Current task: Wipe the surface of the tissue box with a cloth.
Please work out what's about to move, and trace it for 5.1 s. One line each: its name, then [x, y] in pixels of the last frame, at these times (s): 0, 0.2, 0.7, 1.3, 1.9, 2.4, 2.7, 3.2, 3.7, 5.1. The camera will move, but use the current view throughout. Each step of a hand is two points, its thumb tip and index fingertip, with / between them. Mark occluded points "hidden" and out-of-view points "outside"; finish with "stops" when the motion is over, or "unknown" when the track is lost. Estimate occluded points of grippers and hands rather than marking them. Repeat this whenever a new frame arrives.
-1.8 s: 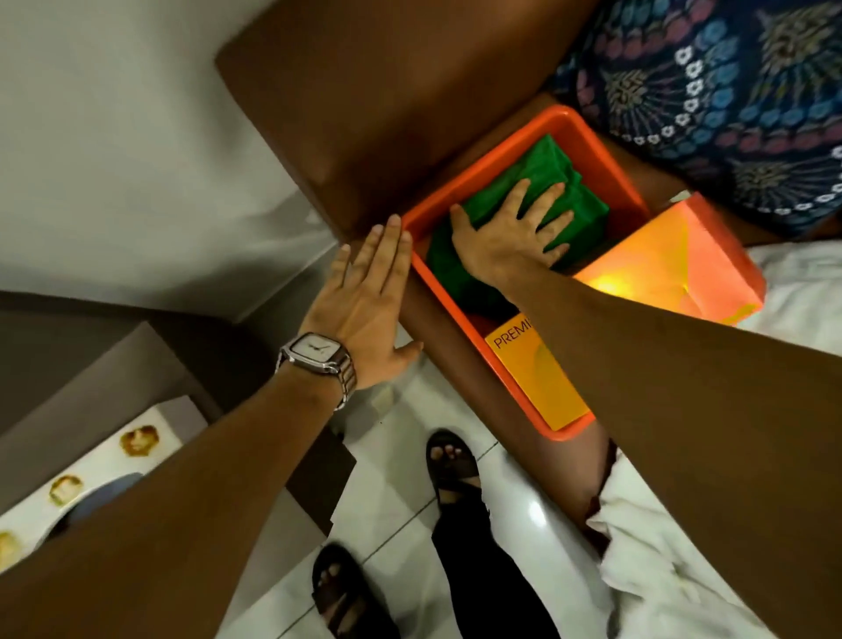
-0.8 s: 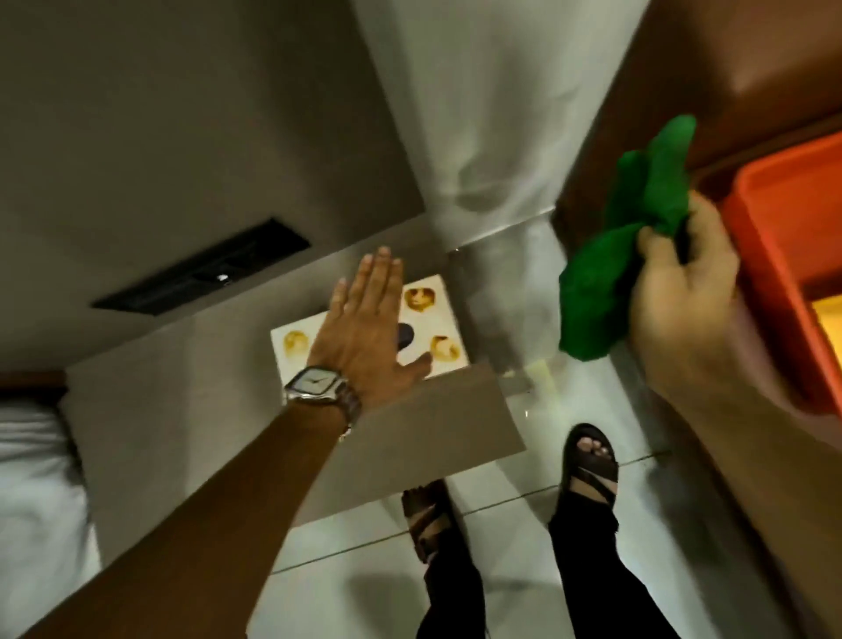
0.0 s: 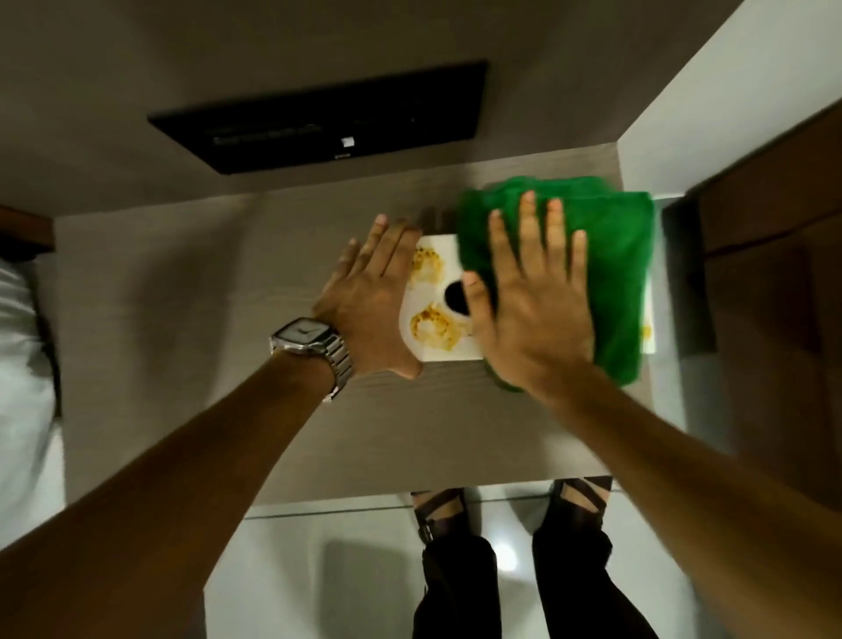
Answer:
green cloth: [559, 270] [595, 295] [622, 269] [574, 244] [523, 274] [517, 275] [591, 249] [560, 242] [509, 286] [439, 267]
left hand: [425, 367]/[414, 224] [420, 368]/[412, 224] [426, 369]/[413, 225] [426, 373]/[417, 228] [432, 370]/[408, 225] [428, 373]/[407, 225] [430, 375]/[413, 229] [432, 372]/[410, 226] [446, 283]/[338, 167] [494, 232]/[438, 194]
right hand: [476, 270]/[504, 213] [531, 322]/[538, 261] [567, 277]/[597, 209] [480, 227]/[525, 168] [454, 297]/[471, 229] [454, 306]/[468, 234] [517, 229]/[557, 173] [483, 236]/[513, 178] [628, 181]/[633, 132] [582, 200]/[605, 148]

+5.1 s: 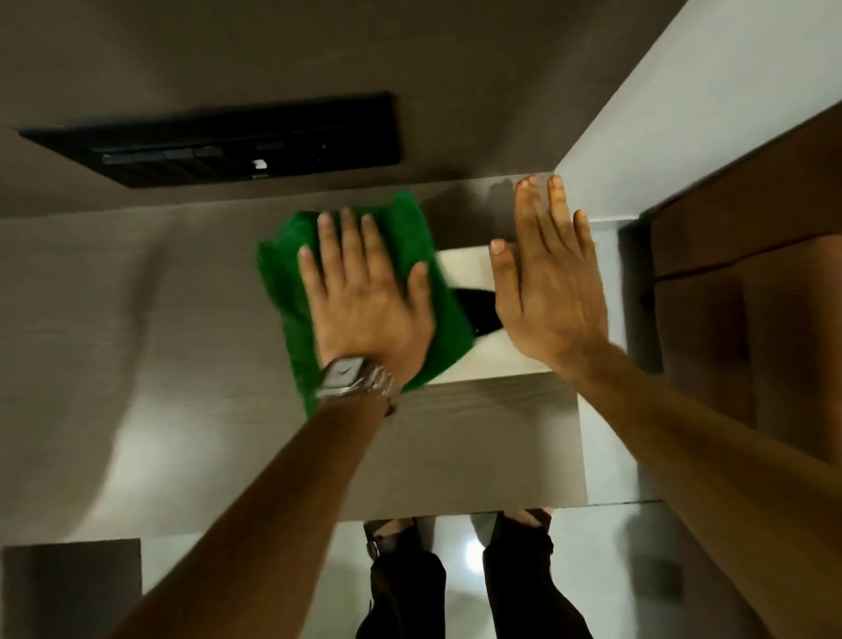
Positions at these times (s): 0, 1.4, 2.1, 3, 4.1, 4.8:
green cloth: [362, 296] [388, 297] [402, 323] [505, 311] [488, 309] [561, 286]
white tissue box lid with oval slot: [454, 314] [470, 327] [456, 330] [514, 319] [478, 317] [471, 312]
left hand: [416, 265]/[363, 220] [466, 274]/[418, 226] [501, 321]/[470, 257] [412, 428]/[334, 273] [386, 410]/[359, 260] [382, 408]/[361, 257]
right hand: [502, 238]/[531, 182] [499, 237]/[533, 182] [507, 238]/[537, 180] [424, 322]/[439, 262] [408, 322]/[406, 259] [575, 289]/[578, 230]

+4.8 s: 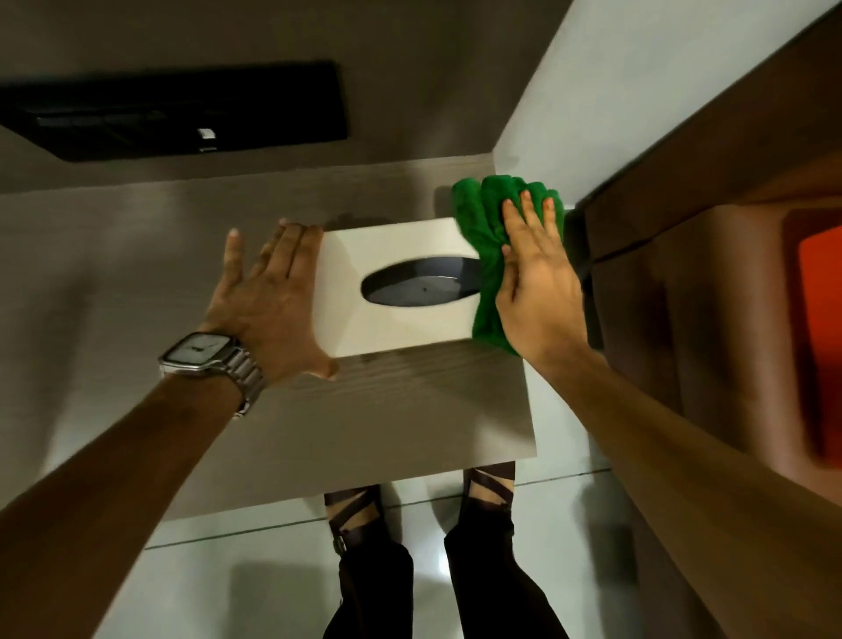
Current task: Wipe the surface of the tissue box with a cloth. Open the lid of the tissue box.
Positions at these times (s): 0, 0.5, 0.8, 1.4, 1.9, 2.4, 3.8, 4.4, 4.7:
green cloth: [503, 250] [511, 249] [512, 261] [652, 234] outside outside hidden hidden hidden
white tissue box lid with oval slot: [424, 282] [414, 285] [401, 288] [369, 296] [369, 296] [369, 296] [394, 293] [388, 296] [395, 296]
left hand: [341, 374]/[314, 227] [340, 382]/[310, 242] [320, 386]/[305, 241] unknown
right hand: [515, 252]/[514, 198] [524, 259]/[532, 203] [533, 244]/[544, 202] [688, 227]/[718, 170] outside outside [444, 283]/[503, 282] [441, 282]/[489, 277] [451, 283]/[496, 278]

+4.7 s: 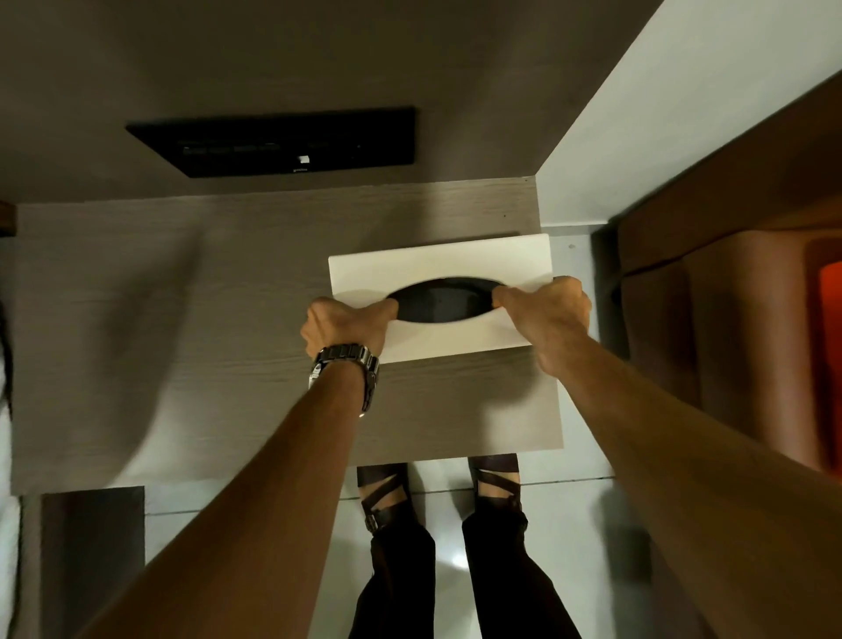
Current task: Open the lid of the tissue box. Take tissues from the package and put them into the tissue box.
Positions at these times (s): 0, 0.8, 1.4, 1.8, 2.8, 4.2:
white tissue box lid with oval slot: [443, 299] [457, 386] [448, 395] [439, 392] hidden hidden
left hand: [396, 300]/[362, 312] [414, 387]/[356, 384] [411, 394]/[370, 398] [414, 382]/[333, 380] outside outside
right hand: [494, 290]/[533, 288] [512, 370]/[555, 357] [503, 380]/[540, 381] [557, 385]/[573, 387] outside outside

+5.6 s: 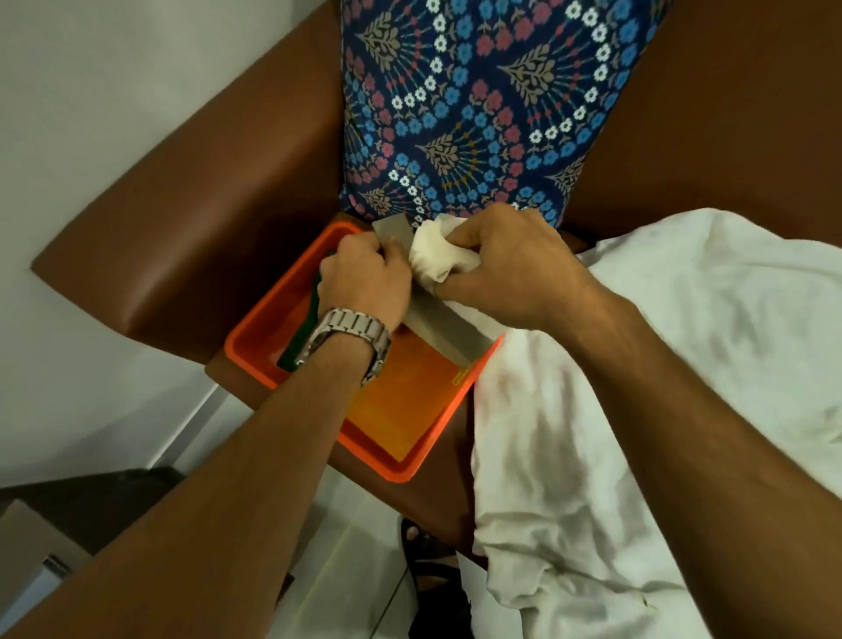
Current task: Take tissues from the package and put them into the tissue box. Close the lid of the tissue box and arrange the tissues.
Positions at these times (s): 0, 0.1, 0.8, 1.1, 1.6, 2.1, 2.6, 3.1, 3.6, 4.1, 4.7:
white tissue box lid with oval slot: [16, 609] [16, 609] [16, 609] [16, 609] [16, 609] [16, 609] [16, 609] [16, 609] outside outside outside
orange and yellow tissue package: [414, 349] [422, 337] [413, 374] hidden hidden hidden hidden hidden hidden hidden hidden
stack of white tissues: [442, 257] [455, 239] [493, 258] [145, 519] outside outside outside outside stops
left hand: [393, 234]/[393, 265] [394, 232]/[391, 266] [378, 227]/[376, 262] [154, 334]/[274, 361] outside outside outside outside outside outside outside
right hand: [424, 282]/[442, 276] [437, 261]/[444, 253] [482, 245]/[467, 210] [219, 442]/[222, 419] outside outside/[17, 622] outside/[34, 587] outside/[92, 599] outside outside outside/[32, 582]

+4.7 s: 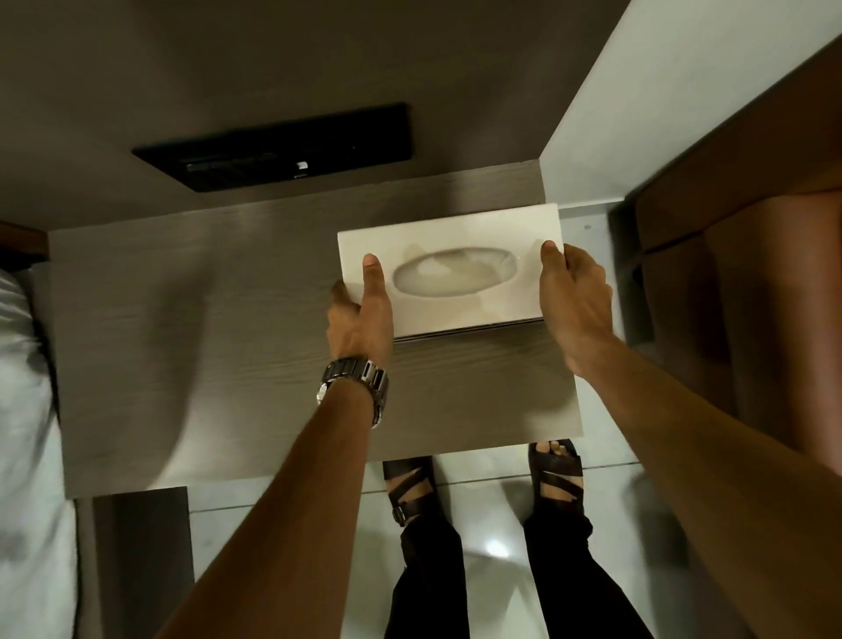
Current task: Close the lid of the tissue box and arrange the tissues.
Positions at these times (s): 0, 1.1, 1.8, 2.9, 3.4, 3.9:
white tissue box lid with oval slot: [454, 271] [446, 285] [452, 277] [445, 301] [446, 295] [451, 292]
stack of white tissues: [454, 273] [454, 273] [449, 279] [442, 296] [425, 299] [423, 297]
left hand: [368, 255]/[362, 273] [338, 300]/[361, 294] [338, 296]/[361, 311] [405, 320]/[323, 274] [428, 368]/[370, 250] [430, 369]/[371, 247]
right hand: [552, 240]/[552, 240] [556, 258]/[543, 261] [551, 241]/[537, 244] [507, 263]/[515, 236] [440, 296]/[444, 285] [434, 296]/[447, 282]

